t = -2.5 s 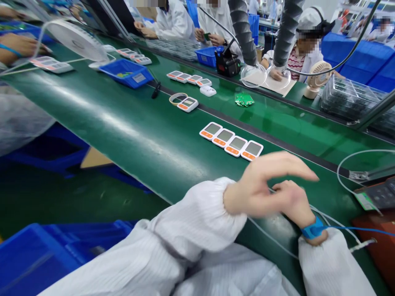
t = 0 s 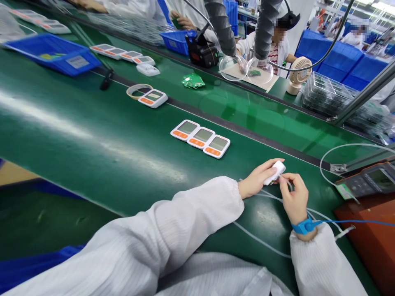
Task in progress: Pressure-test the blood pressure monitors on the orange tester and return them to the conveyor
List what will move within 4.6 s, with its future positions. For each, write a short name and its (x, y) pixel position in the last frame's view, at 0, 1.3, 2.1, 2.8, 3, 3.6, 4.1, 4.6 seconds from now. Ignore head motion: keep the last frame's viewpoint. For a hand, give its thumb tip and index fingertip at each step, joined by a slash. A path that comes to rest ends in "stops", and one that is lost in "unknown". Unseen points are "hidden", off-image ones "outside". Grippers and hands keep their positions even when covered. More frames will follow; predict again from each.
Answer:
white and orange blood pressure monitor: (275, 172) (277, 173) (277, 174) (274, 169) (277, 172) (284, 173) stops
translucent air tube: (314, 212) (315, 212) (315, 213) (288, 180) hidden hidden hidden hidden
left hand: (281, 168)/(285, 162) (282, 170)/(286, 163) (281, 172)/(285, 164) (280, 170)/(275, 154) (285, 181)/(275, 155) (282, 190)/(282, 159) (282, 189)/(283, 161) (282, 186)/(282, 160)
right hand: (283, 178)/(281, 180) (282, 179)/(280, 181) (281, 179)/(280, 183) (282, 185)/(287, 177) (274, 186)/(286, 173) (288, 178)/(293, 169) stops

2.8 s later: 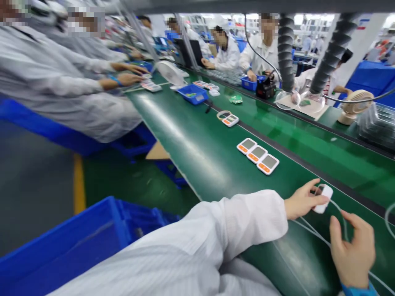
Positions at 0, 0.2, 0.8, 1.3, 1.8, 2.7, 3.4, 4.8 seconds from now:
white and orange blood pressure monitor: (322, 198) (325, 202) (334, 207) (333, 206) (332, 206) (333, 206) (333, 207) (358, 206)
translucent air tube: (343, 215) hidden hidden hidden hidden hidden hidden outside
left hand: (330, 201)/(322, 182) (336, 216)/(322, 184) (333, 225)/(330, 190) (333, 223)/(332, 192) (332, 221)/(330, 191) (332, 221)/(330, 191) (332, 221)/(330, 191) (331, 222)/(333, 200)
right hand: (332, 219)/(337, 212) (320, 218)/(333, 207) (337, 214)/(342, 205) (335, 212)/(341, 205) (334, 211)/(340, 203) (334, 212)/(342, 202) (334, 212)/(341, 203) (366, 213)/(371, 206)

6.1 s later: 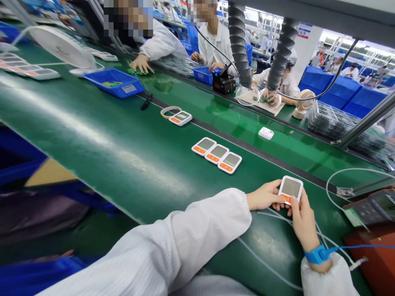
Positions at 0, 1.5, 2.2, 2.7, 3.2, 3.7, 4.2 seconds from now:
white and orange blood pressure monitor: (291, 191) (310, 186) (317, 192) stops
white and orange blood pressure monitor: (230, 162) (230, 162) (229, 161) (266, 172) (282, 194) stops
translucent air tube: hidden (341, 208) (329, 221) stops
translucent air tube: (298, 223) (298, 223) (313, 228) (285, 199) (297, 206) stops
left hand: (292, 202)/(290, 188) (288, 204)/(292, 195) (256, 167)/(254, 156) (271, 179)/(271, 165) (287, 186)/(290, 183) (289, 189)/(291, 185) (289, 190)/(291, 186)
right hand: (294, 197)/(297, 185) (313, 193)/(318, 186) (267, 215)/(267, 217) (290, 205)/(279, 195) (289, 201)/(287, 201) stops

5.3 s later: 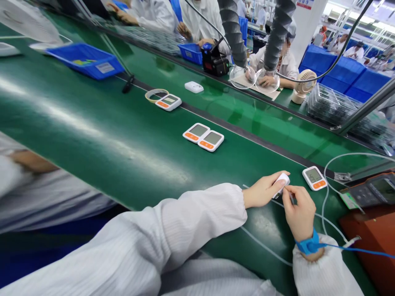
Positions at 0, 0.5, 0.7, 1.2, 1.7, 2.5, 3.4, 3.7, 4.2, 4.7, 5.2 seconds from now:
white and orange blood pressure monitor: (281, 183) (279, 181) (278, 182) (287, 181) (286, 180) (286, 180) (286, 179) (286, 179) (289, 179) (293, 176) (293, 176)
white and orange blood pressure monitor: (211, 141) (211, 141) (211, 141) (211, 141) (211, 141) (211, 141) (211, 141) (211, 141) (211, 141) (211, 141) (252, 151)
translucent air tube: (293, 196) (291, 186) hidden hidden hidden hidden hidden hidden hidden hidden (296, 195)
translucent air tube: (279, 204) (279, 204) (279, 204) (279, 204) (279, 204) (279, 204) (279, 204) (279, 204) (279, 204) (279, 204) (259, 200)
left hand: (285, 181)/(289, 175) (285, 180)/(280, 168) (287, 179)/(280, 170) (288, 192)/(286, 168) (288, 192)/(285, 168) (289, 192)/(286, 168) (290, 191)/(286, 169) (290, 191)/(285, 169) (286, 186)/(284, 166) (247, 153)/(242, 143) (256, 161)/(258, 148)
right hand: (286, 190)/(283, 192) (287, 189)/(290, 181) (281, 189)/(287, 175) (293, 185)/(294, 174) (291, 185)/(293, 173) (290, 184)/(294, 174) (291, 185)/(293, 173) (290, 184)/(293, 173) (292, 184)/(297, 173) (275, 198)/(279, 183) (265, 205)/(264, 205)

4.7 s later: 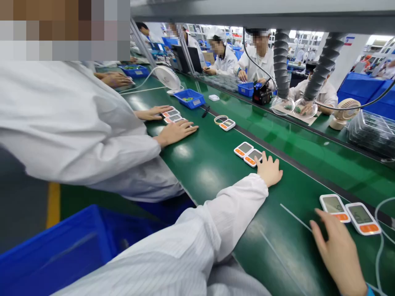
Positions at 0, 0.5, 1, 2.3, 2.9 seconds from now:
white and orange blood pressure monitor: (254, 157) (289, 171) (316, 205) (318, 208) (320, 209)
translucent air tube: (299, 220) (296, 222) (325, 217) (331, 224) (332, 225)
left hand: (283, 172)/(279, 162) (291, 181)/(294, 168) (322, 203)/(323, 195) (323, 201)/(327, 201) (324, 203)/(329, 202)
right hand: (312, 226)/(316, 210) (300, 230)/(298, 230) (324, 224)/(317, 213) (325, 219)/(323, 218) (324, 220)/(321, 220)

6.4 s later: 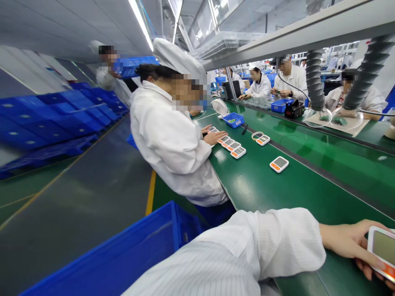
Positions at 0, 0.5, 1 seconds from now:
white and orange blood pressure monitor: (384, 252) (386, 252) (394, 253)
left hand: (390, 293)/(391, 237) (388, 292)/(391, 235) (394, 278)/(393, 233)

